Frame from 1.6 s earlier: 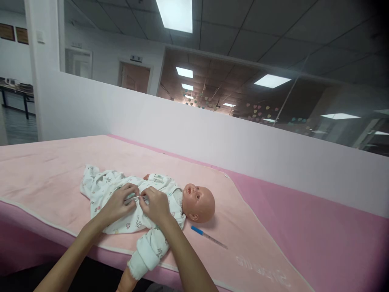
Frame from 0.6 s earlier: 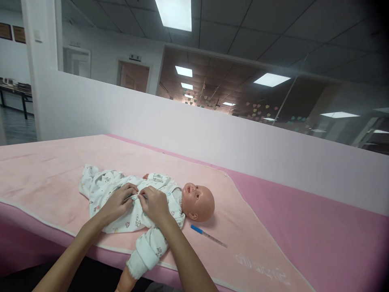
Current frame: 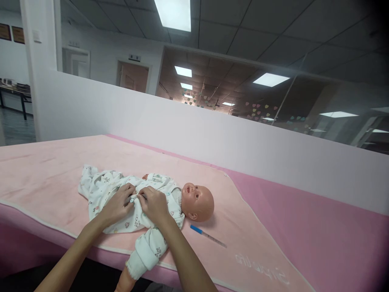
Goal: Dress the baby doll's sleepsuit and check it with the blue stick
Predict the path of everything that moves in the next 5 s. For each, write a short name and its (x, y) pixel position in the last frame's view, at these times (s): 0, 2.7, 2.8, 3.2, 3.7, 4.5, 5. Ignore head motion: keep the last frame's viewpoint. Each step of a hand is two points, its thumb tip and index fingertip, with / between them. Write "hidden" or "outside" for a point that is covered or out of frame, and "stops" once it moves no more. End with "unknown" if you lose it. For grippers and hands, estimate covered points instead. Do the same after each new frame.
blue-tipped stick: (207, 235) (207, 235) (210, 243) (224, 201) (232, 184) (225, 207) (209, 233)
left hand: (131, 200)/(134, 199) (194, 174)/(197, 145) (188, 166)/(190, 152) (177, 174)/(178, 180) (177, 187)/(174, 192) (171, 197)/(179, 190) (171, 193)/(178, 189)

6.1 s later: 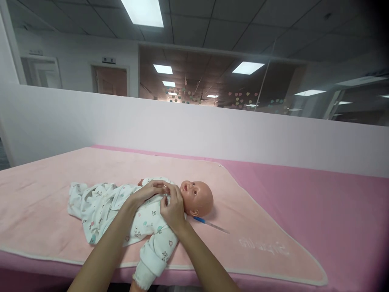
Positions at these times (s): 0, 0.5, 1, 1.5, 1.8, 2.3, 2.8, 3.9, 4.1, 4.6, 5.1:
left hand: (167, 193)/(172, 189) (168, 191)/(172, 186) (168, 191)/(172, 185) (167, 192)/(173, 185) (148, 199)/(159, 187) (147, 200)/(157, 190) stops
right hand: (168, 197)/(163, 185) (166, 196)/(165, 182) (168, 194)/(168, 181) (168, 194)/(168, 181) (171, 193)/(168, 184) (149, 205)/(144, 199) (150, 202)/(146, 201) (150, 204)/(147, 202) (149, 204)/(147, 202) (149, 205)/(145, 201) (146, 204)/(147, 201)

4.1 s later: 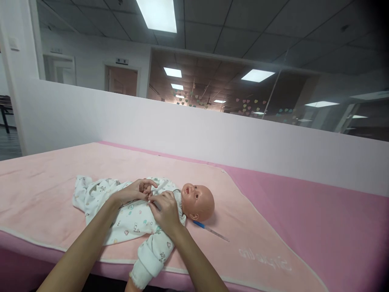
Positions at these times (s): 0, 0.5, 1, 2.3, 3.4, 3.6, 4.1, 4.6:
left hand: (149, 199)/(157, 188) (151, 197)/(158, 186) (150, 197)/(157, 187) (150, 199)/(160, 187) (137, 198)/(146, 185) (136, 197)/(145, 183) stops
right hand: (150, 202)/(148, 200) (149, 203)/(146, 199) (147, 202)/(148, 199) (148, 201)/(152, 201) (136, 203)/(137, 203) (133, 201)/(136, 197) (136, 201)/(134, 201) (136, 200)/(137, 198)

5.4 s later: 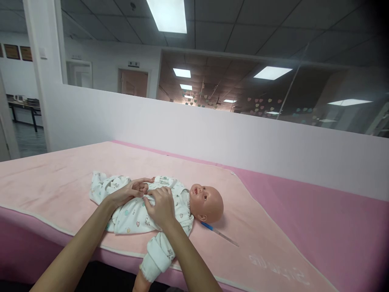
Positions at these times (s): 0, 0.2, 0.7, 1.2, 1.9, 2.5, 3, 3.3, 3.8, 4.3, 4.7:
right hand: (146, 197)/(147, 197) (146, 197)/(148, 197) (151, 197)/(148, 198) (152, 195)/(149, 196) (150, 198)/(145, 195) (150, 197)/(150, 193) (151, 197)/(151, 192) (151, 197)/(151, 192) (150, 197)/(151, 190) stops

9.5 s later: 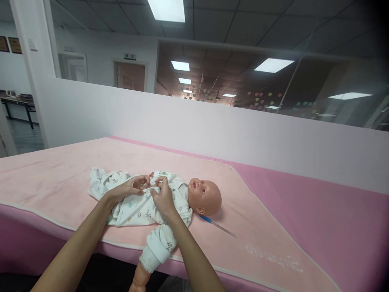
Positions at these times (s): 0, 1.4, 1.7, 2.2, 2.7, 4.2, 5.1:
left hand: (145, 193)/(147, 185) (143, 194)/(148, 185) (143, 194)/(148, 187) (145, 195)/(148, 189) (147, 192)/(148, 188) (149, 191)/(154, 188) (151, 192)/(145, 194)
right hand: (154, 190)/(156, 181) (154, 190)/(157, 183) (153, 189)/(157, 182) (153, 188)/(158, 182) (152, 189)/(154, 182) (169, 186)/(163, 184) (165, 186)/(163, 189)

